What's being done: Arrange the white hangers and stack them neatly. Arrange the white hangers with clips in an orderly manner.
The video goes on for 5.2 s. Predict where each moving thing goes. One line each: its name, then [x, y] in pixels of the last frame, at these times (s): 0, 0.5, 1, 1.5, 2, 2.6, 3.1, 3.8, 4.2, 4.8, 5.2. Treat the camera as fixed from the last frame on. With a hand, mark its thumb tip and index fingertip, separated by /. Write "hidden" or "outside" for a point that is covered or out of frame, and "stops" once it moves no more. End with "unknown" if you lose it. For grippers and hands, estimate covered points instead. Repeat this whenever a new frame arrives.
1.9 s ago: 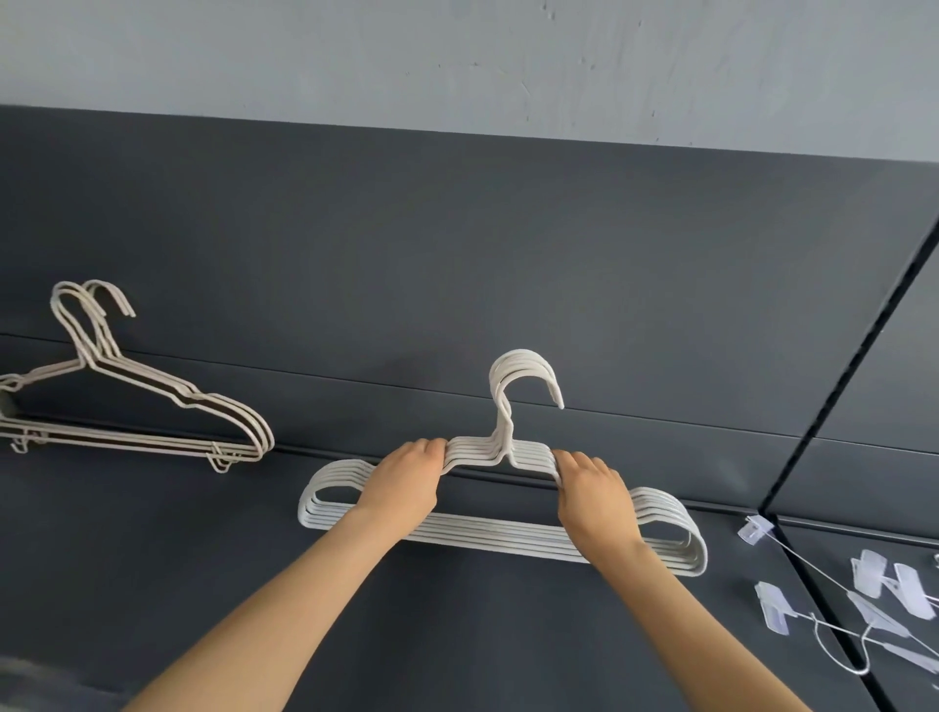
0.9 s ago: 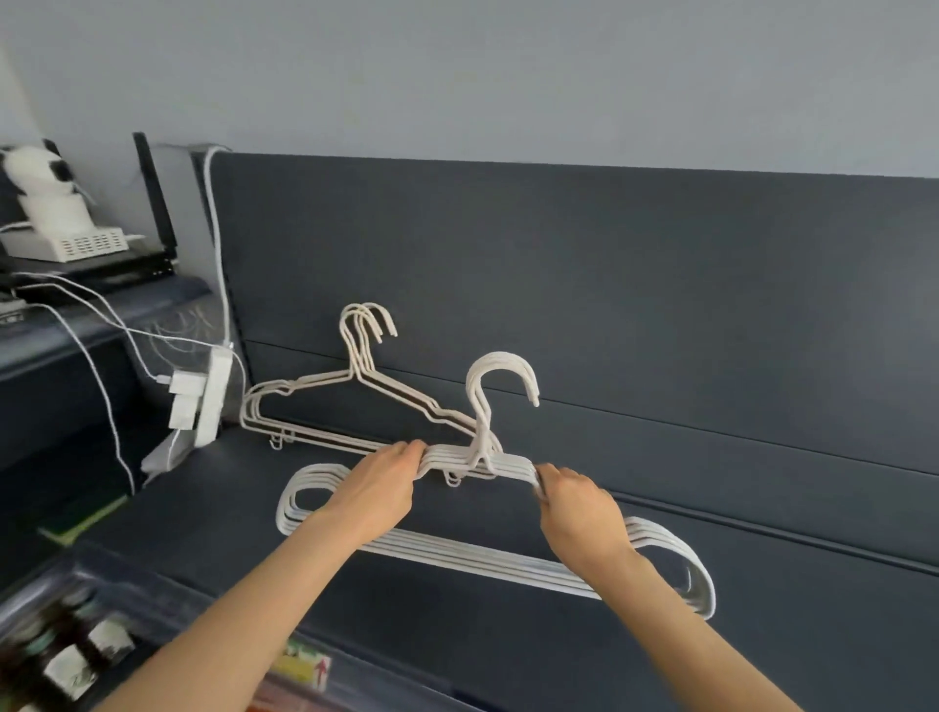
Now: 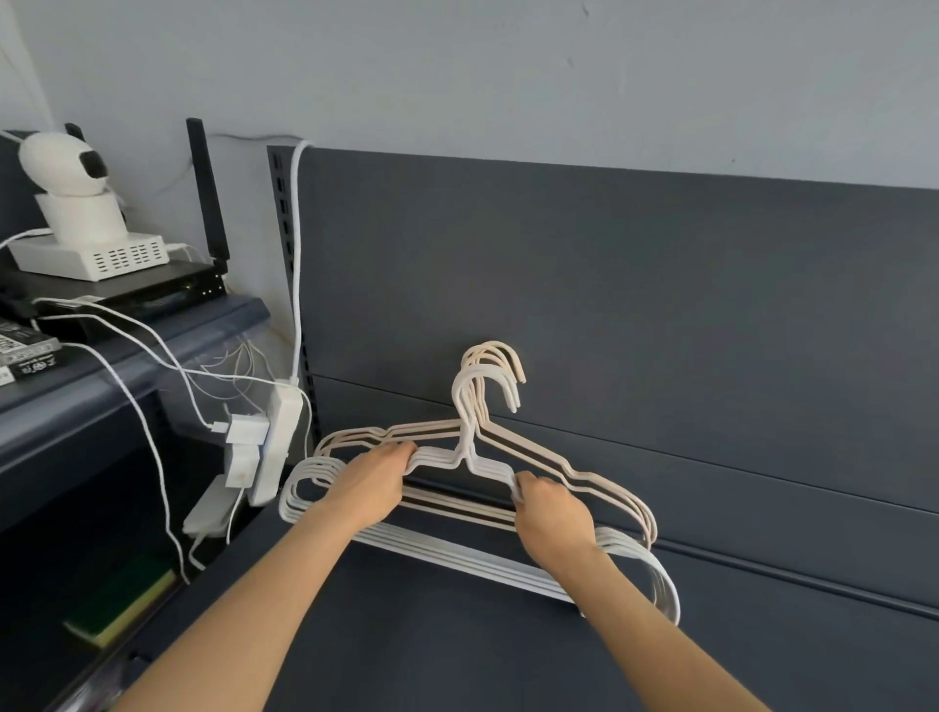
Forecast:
left hand: [397, 469]/[411, 464] [408, 476]/[416, 444] [408, 490]/[394, 435] [509, 574]/[503, 522] outside/[761, 648] outside outside outside outside outside outside
right hand: [530, 496]/[521, 489] [541, 512]/[529, 479] [525, 518]/[535, 466] [612, 601]/[619, 541] outside outside outside outside outside outside outside

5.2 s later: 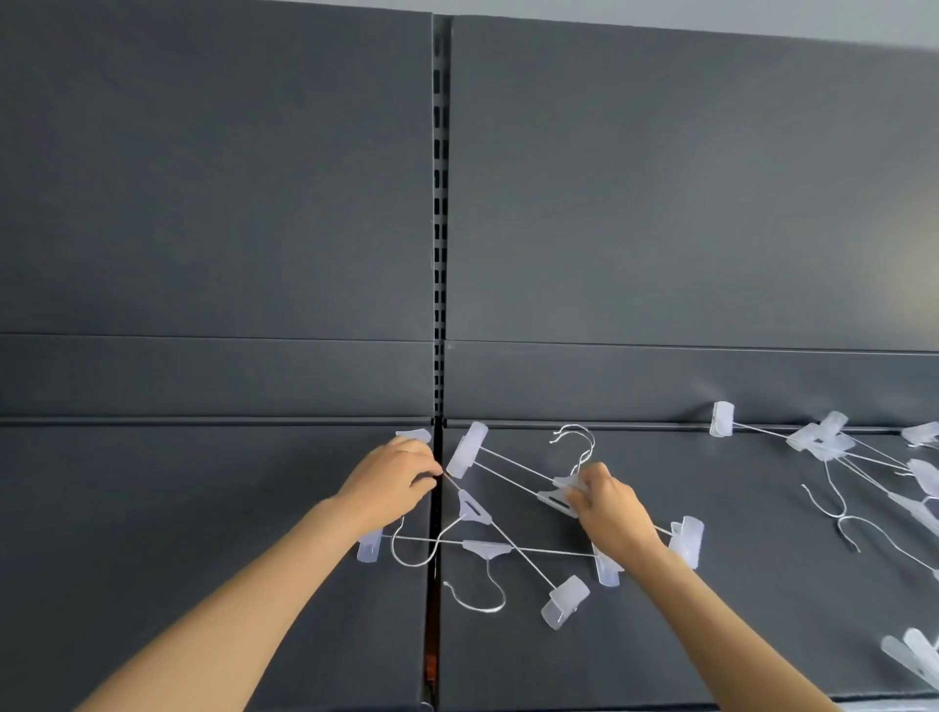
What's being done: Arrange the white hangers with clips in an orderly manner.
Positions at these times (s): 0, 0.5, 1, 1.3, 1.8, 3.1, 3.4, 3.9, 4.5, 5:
white clip hanger: [472, 509] [469, 509] [471, 476] [448, 477] [316, 497] outside outside stops
white clip hanger: [569, 484] [578, 478] [584, 455] [575, 438] [472, 436] [38, 519] outside outside outside outside
white clip hanger: [558, 501] [582, 485] [584, 460] [576, 446] [473, 444] [43, 528] outside outside outside outside
left hand: [434, 468]/[445, 462] [439, 461]/[443, 460] [424, 445]/[426, 459] [395, 455]/[402, 472] [248, 492]/[268, 495] outside outside outside outside outside
right hand: [571, 482]/[581, 481] [586, 490]/[585, 475] [590, 468]/[586, 450] [586, 449]/[581, 432] [494, 447]/[481, 437] [47, 526]/[43, 516] [7, 535]/[7, 513] outside/[28, 493] [84, 514]/[107, 486] outside

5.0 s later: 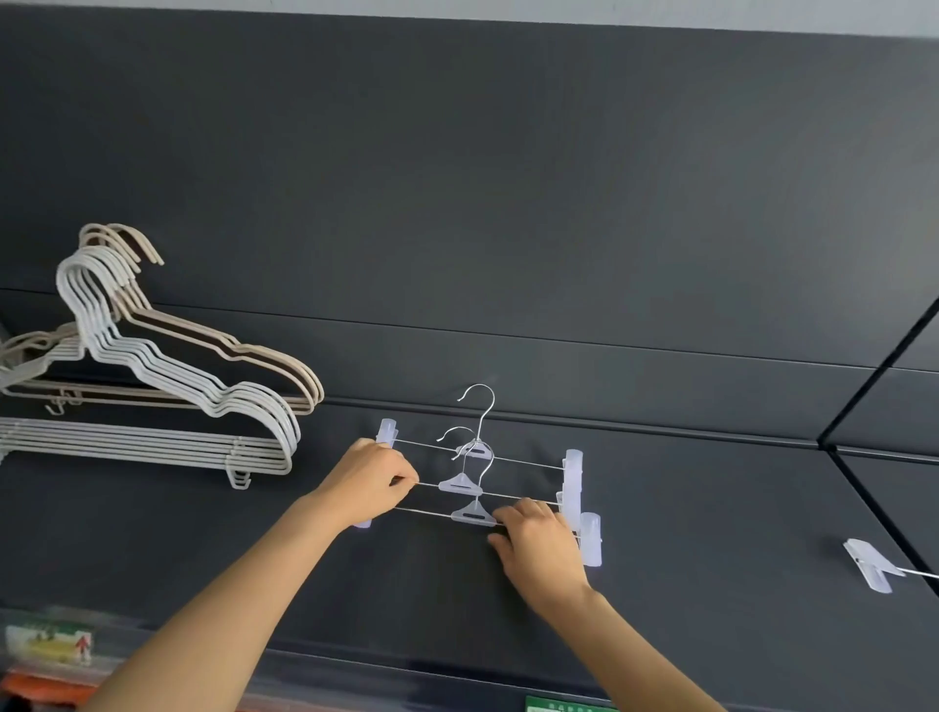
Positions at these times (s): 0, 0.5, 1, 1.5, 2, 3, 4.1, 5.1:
white clip hanger: [461, 486] [462, 495] [468, 494] [468, 497] [466, 496] [478, 465] [470, 500] [470, 500]
white clip hanger: [474, 515] [488, 517] [487, 534] [488, 530] [490, 529] [460, 560] [463, 542] [493, 567]
left hand: [397, 471]/[381, 488] [409, 477]/[413, 492] [412, 474]/[413, 496] [415, 480]/[423, 478] [479, 522]/[470, 531] [447, 553]/[453, 551] [447, 532]/[453, 527] [725, 593]/[704, 543]
right hand: [493, 519]/[493, 505] [512, 515]/[494, 510] [515, 535]/[499, 534] [523, 531]/[519, 523] [548, 505]/[545, 521] [573, 487]/[573, 497] [539, 616]/[519, 590] [861, 657]/[860, 587]

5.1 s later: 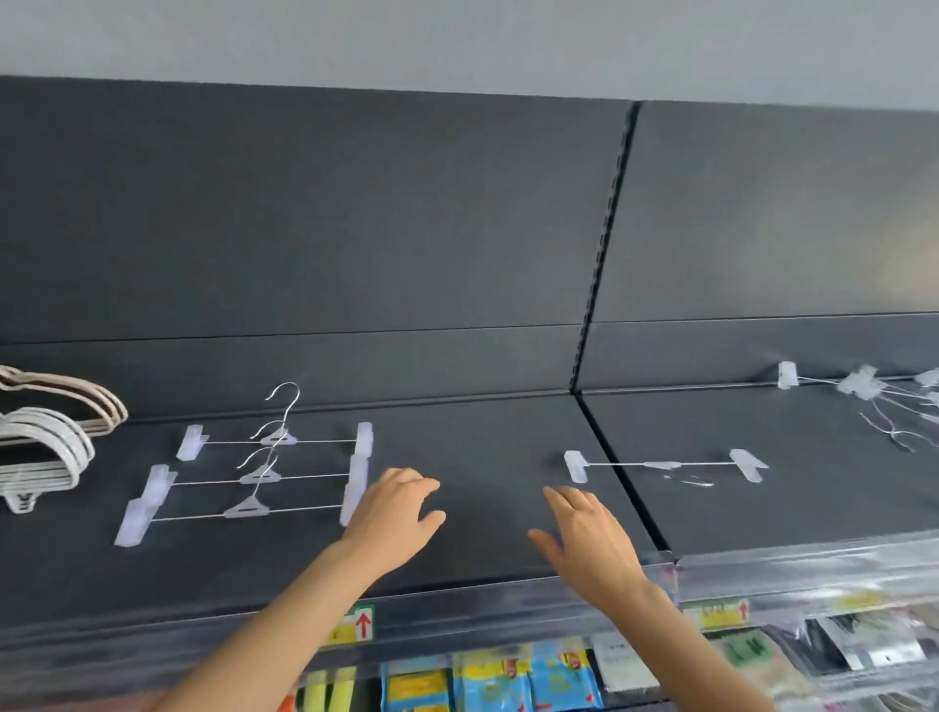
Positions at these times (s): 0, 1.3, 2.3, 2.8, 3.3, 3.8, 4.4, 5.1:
white clip hanger: [663, 465] [732, 445] [776, 455] [751, 444] [724, 436] [721, 431] [717, 424] [813, 459]
white clip hanger: hidden outside outside outside outside outside [903, 438] [909, 445]
left hand: [444, 495]/[441, 466] [809, 404]/[818, 410] [839, 371]/[821, 371] [807, 422]/[805, 417] [783, 417]/[780, 418] [782, 416]/[781, 409] [783, 407]/[783, 403] [877, 433]/[872, 440]
right hand: [528, 516]/[541, 472] [851, 436]/[842, 415] [859, 422]/[859, 439] [889, 414]/[867, 412] outside outside/[932, 439] [907, 444]/[882, 426] outside

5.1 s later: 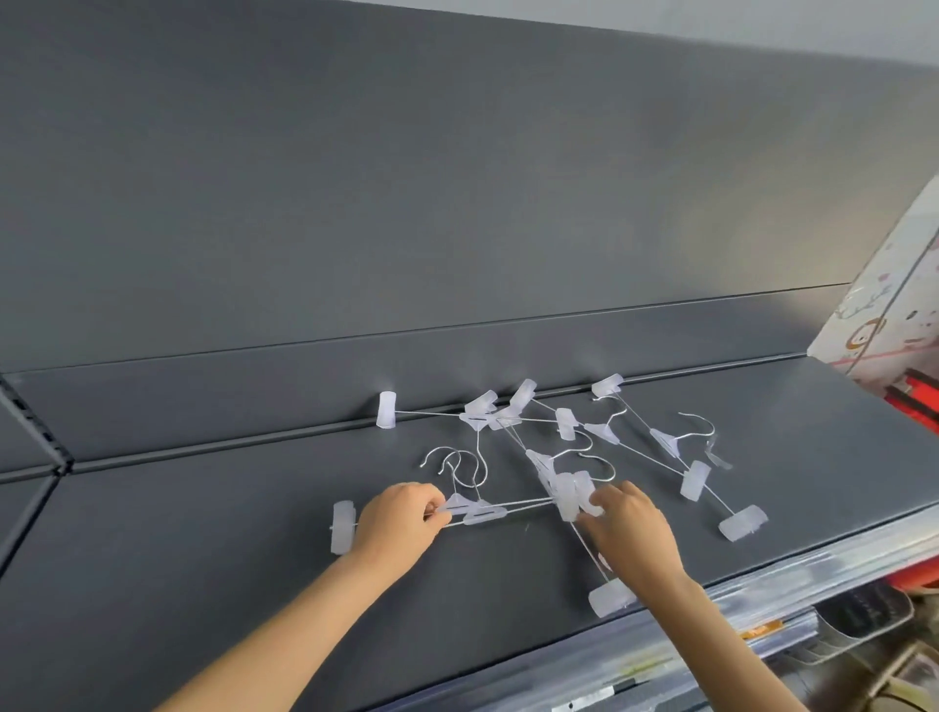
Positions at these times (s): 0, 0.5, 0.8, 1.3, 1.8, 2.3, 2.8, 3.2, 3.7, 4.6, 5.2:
white clip hanger: [456, 505] [457, 518] [452, 517] [412, 509] [397, 496] [387, 519] [373, 529] [359, 518] [379, 504] [385, 540] [368, 544]
white clip hanger: [483, 512] [485, 509] [481, 508] [441, 502] [425, 489] [417, 515] [402, 517] [390, 506] [410, 492] [410, 531] [393, 531]
white clip hanger: [543, 462] [555, 461] [539, 467] [574, 470] [575, 474] [591, 486] [572, 486] [572, 486] hidden hidden hidden
white clip hanger: [477, 420] [477, 420] [477, 420] [477, 420] [477, 420] [477, 420] [431, 459] [459, 439] [442, 454] [474, 448] [486, 424]
left hand: [442, 501]/[439, 509] [431, 521]/[434, 531] [431, 511]/[430, 523] [389, 504]/[392, 517] [374, 486]/[378, 499] [364, 521]/[363, 535] [355, 511]/[359, 521] [342, 499]/[345, 509] [354, 496]/[350, 512] [355, 542]/[356, 552] [338, 527]/[352, 534]
right hand: [583, 506]/[590, 497] [626, 516]/[612, 518] [608, 502]/[602, 508] [646, 510]/[645, 515] [656, 507]/[651, 513] [569, 464]/[561, 465] [430, 453]/[441, 468] [455, 436]/[460, 442] [443, 448]/[438, 457] [467, 439]/[456, 446] [474, 418]/[473, 431]

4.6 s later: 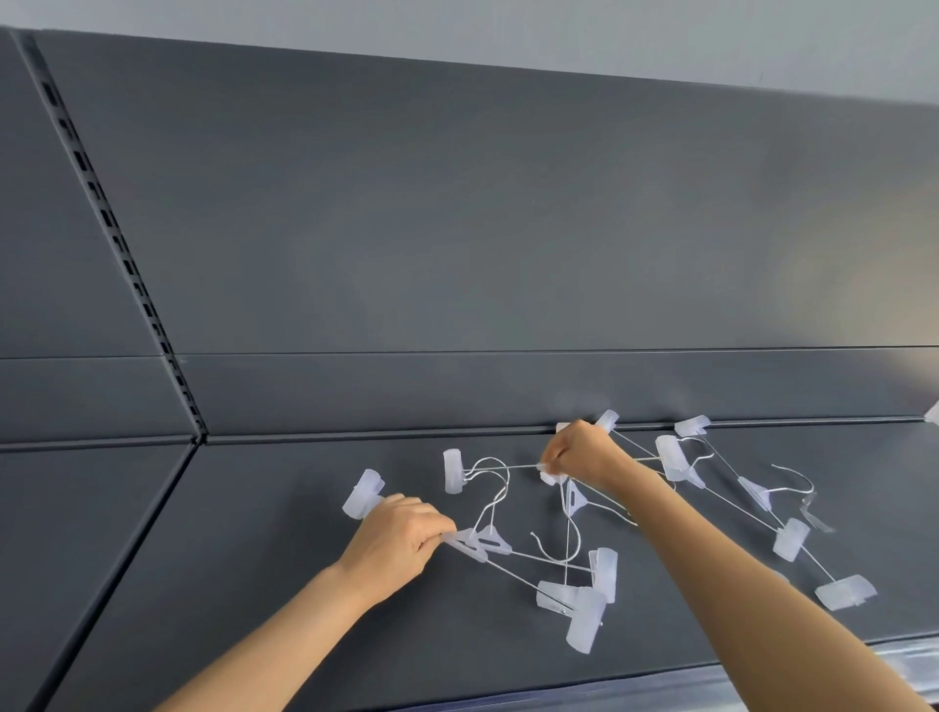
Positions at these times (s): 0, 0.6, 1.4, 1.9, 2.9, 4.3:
white clip hanger: [467, 545] [449, 547] [361, 527] [370, 497] outside outside
white clip hanger: [491, 540] [474, 538] [392, 531] [403, 496] outside outside
white clip hanger: [558, 470] [569, 448] [531, 482] [531, 482] [531, 482] hidden
white clip hanger: [572, 499] [572, 499] [575, 488] [598, 476] [115, 561] [37, 489]
left hand: [439, 542]/[441, 552] [424, 526]/[435, 535] [341, 539]/[332, 552] [350, 510]/[350, 527] outside outside
right hand: [549, 460]/[538, 466] [557, 441]/[556, 453] [575, 483]/[569, 487] [594, 466]/[592, 470] [112, 565]/[77, 596] outside

